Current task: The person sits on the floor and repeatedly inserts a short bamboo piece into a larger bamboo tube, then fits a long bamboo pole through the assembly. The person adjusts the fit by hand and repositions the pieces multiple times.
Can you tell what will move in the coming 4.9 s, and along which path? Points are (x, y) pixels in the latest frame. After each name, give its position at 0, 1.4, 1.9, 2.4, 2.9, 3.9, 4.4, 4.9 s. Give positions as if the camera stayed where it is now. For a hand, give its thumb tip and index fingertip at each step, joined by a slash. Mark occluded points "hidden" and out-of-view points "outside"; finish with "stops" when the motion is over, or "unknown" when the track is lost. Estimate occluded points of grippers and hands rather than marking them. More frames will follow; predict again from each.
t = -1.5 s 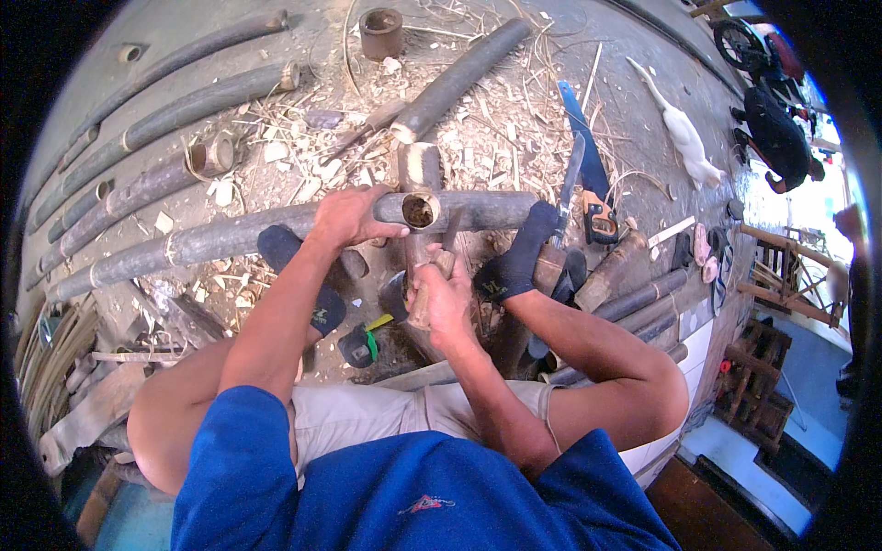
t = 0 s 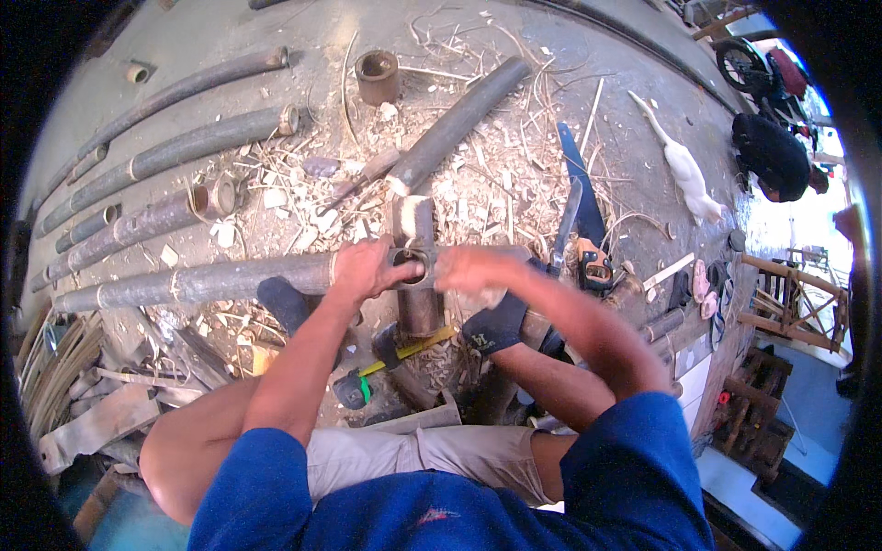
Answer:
carving knife with wooden handle: (469, 273) (465, 284) (440, 164) (402, 227) (434, 223) (397, 226) (343, 260) (414, 227)
left hand: (415, 276)/(387, 249) (397, 288)/(379, 238) (405, 118)/(454, 166) (351, 198)/(401, 208) (415, 182)/(442, 228) (373, 202)/(398, 224) (362, 274)/(353, 263) (384, 191)/(424, 213)
right hand: (436, 292)/(433, 276) (460, 305)/(476, 263) (427, 114)/(434, 132) (341, 194)/(350, 199) (408, 171)/(408, 180) (372, 181)/(375, 181) (311, 266)/(316, 248) (370, 177)/(376, 173)

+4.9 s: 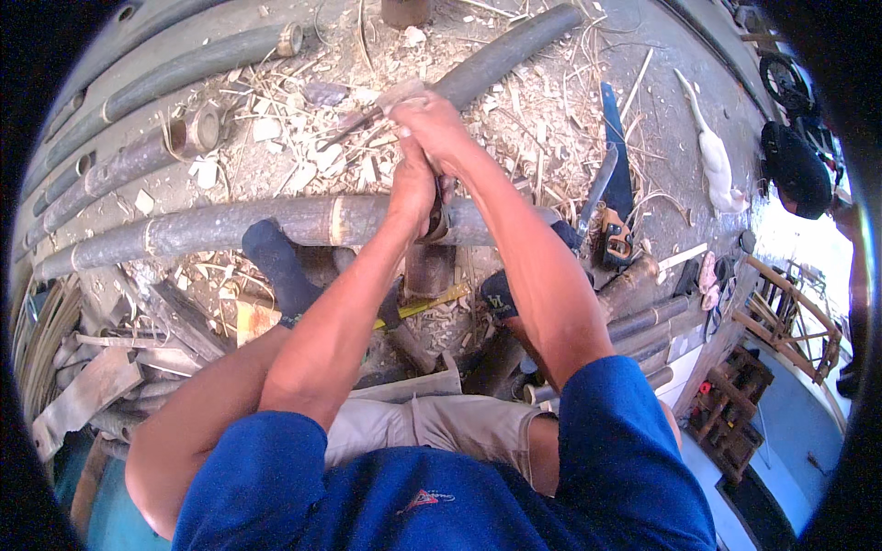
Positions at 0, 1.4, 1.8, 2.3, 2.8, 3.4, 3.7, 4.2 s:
carving knife with wooden handle: (433, 172) (420, 181) (485, 214) (469, 170) (428, 287) (464, 244) (447, 261) (380, 202)
left hand: (403, 127)/(446, 157) (396, 163)/(426, 179) (499, 187)/(469, 227) (458, 114)/(451, 163) (405, 237)/(406, 173) (440, 228)/(400, 178) (406, 249)/(398, 184) (390, 207)/(387, 188)
right hand: (386, 110)/(392, 105) (367, 129)/(384, 124) (523, 162)/(521, 169) (466, 156)/(484, 133) (409, 285)/(417, 267) (446, 257)/(449, 253) (429, 271)/(430, 268) (410, 168)/(390, 172)

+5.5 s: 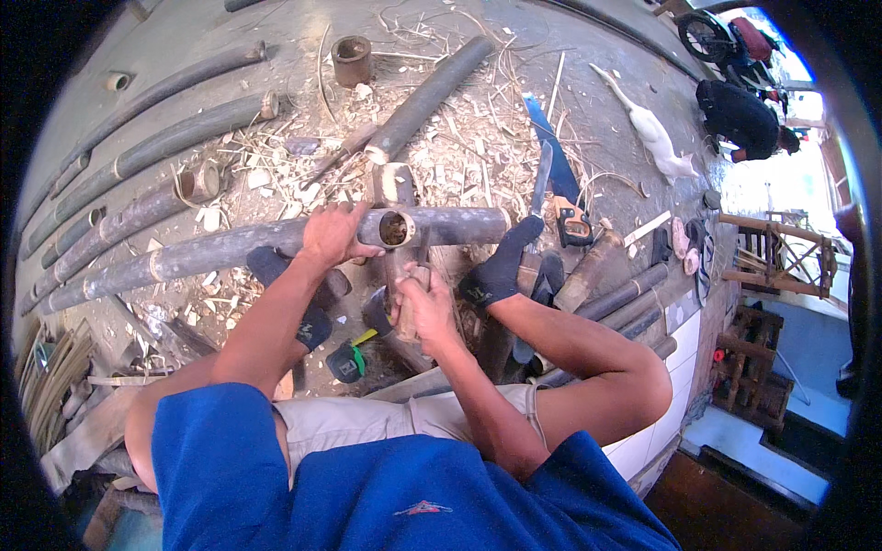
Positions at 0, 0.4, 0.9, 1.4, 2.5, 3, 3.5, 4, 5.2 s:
long bamboo pole with a carved hole: (269, 241) (269, 235) (270, 237) (271, 238) (270, 245) (246, 250) (239, 250) (233, 253) (121, 194)
short bamboo tube: (430, 96) (430, 96) (430, 96) (430, 96) (430, 96) (430, 95) (456, 97) (529, 130) (470, 174)
carving knife with wooden handle: (412, 292) (400, 266) (423, 262) (377, 252) (393, 323) (400, 322) stops
left hand: (380, 257)/(360, 212) (380, 253)/(364, 211) (380, 256)/(367, 209) (362, 251)/(364, 206) (374, 259)/(367, 212) (374, 262)/(365, 216) (377, 264)/(367, 217) (343, 253)/(343, 203) (301, 111)/(278, 56)
right hand: (399, 283)/(404, 272) (382, 263)/(389, 257) (407, 272)/(406, 270) (381, 215)/(372, 225) (392, 338)/(399, 314) (398, 147)/(424, 132) (456, 120)/(470, 114) (512, 131)/(545, 137) (434, 220)/(471, 197)

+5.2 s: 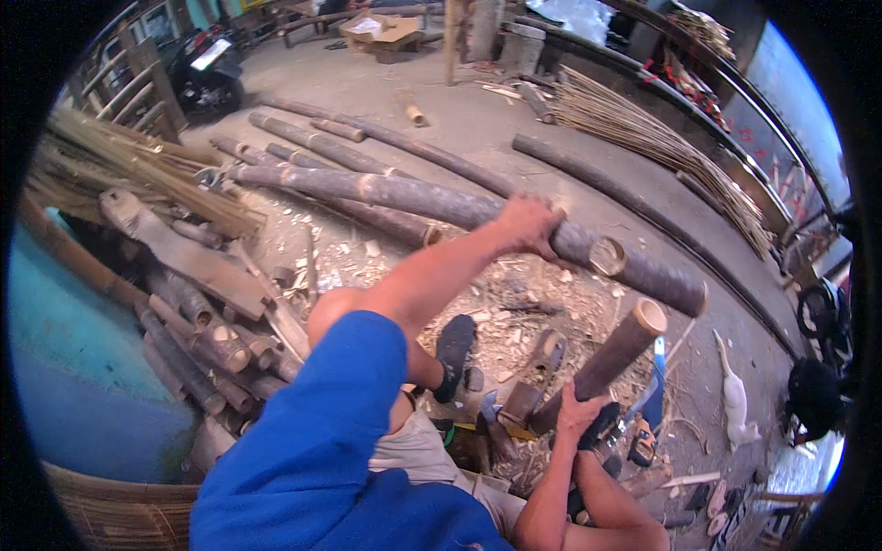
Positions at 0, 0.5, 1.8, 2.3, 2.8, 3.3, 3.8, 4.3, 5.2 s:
long bamboo pole with a carved hole: (427, 200) (424, 183) (461, 188) (458, 237) (448, 248) (453, 255) (478, 240) (468, 269) (474, 257)
short bamboo tube: (604, 364) (597, 346) (616, 322) (605, 349) (600, 362) (601, 358) (615, 346) (600, 364) (610, 349)
left hand: (548, 262)/(554, 220) (555, 242)/(559, 192) (577, 246)/(584, 199) (569, 320)/(584, 268) (555, 333)/(571, 286) (554, 340)/(563, 290) (550, 320)/(566, 263) (556, 354)/(580, 304) (548, 347)/(572, 295)
right hand: (567, 380)/(594, 381) (560, 367)/(598, 370) (578, 350)/(627, 345) (646, 343)/(655, 345) (680, 334)/(689, 361) (669, 338)/(673, 365) (686, 314)/(697, 349) (652, 335)/(661, 366) (666, 333)/(674, 361)

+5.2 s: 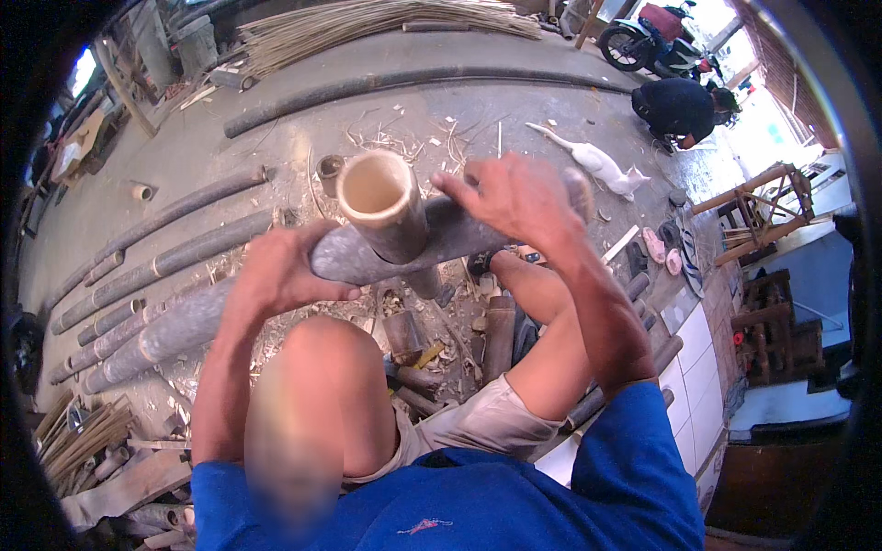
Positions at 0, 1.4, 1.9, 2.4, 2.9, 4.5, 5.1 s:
long bamboo pole with a carved hole: (220, 303) (236, 310) (259, 309) (226, 296) (240, 331) (261, 334) (261, 330)
short bamboo tube: (405, 248) (413, 253) (415, 264) (399, 255) (382, 311) (382, 333) (380, 328)
left hand: (348, 302)/(333, 234) (367, 308)/(356, 242) (366, 305)/(356, 248) (333, 284)/(325, 236) (332, 328)/(321, 294) (327, 344)/(314, 301) (331, 336)/(314, 298)
right hand: (445, 188)/(485, 198) (452, 200)/(486, 210) (444, 212)/(463, 216) (447, 273)/(454, 259) (389, 368)/(400, 338) (398, 414)/(416, 402) (398, 410)/(415, 400)

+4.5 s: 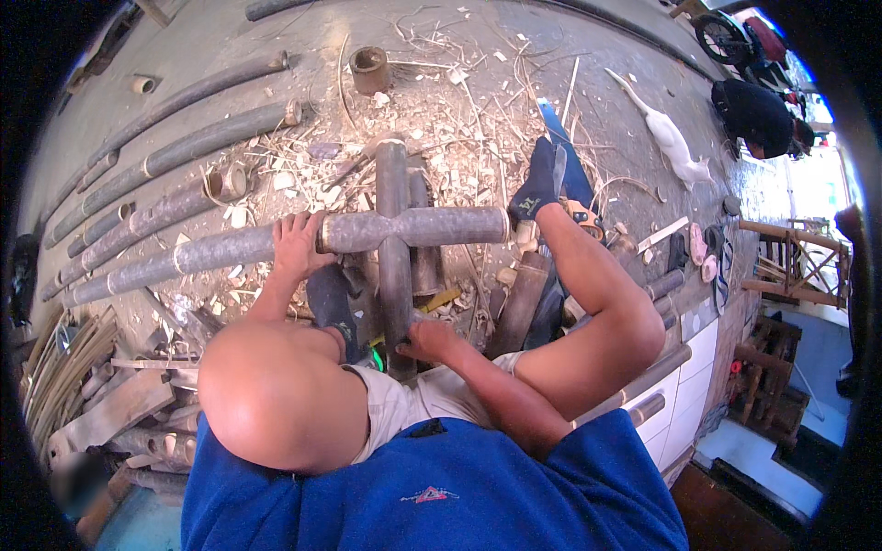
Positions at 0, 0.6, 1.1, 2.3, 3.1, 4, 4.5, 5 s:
short bamboo tube: (394, 255) (393, 250) (390, 248) (393, 249) (395, 245) (404, 224) (407, 217) (388, 234)
left hand: (329, 259)/(322, 209) (336, 251)/(322, 206) (333, 253)/(320, 206) (330, 255)/(320, 206) (332, 254)/(321, 207) (346, 250)/(329, 204) (343, 248)/(330, 205) (321, 248)/(317, 203)
right hand: (395, 350)/(416, 338) (395, 345)/(416, 335) (394, 347)/(413, 335) (394, 345)/(415, 334) (396, 343)/(422, 333) (413, 336)/(410, 322) (425, 331)/(421, 323) (388, 332)/(409, 318)

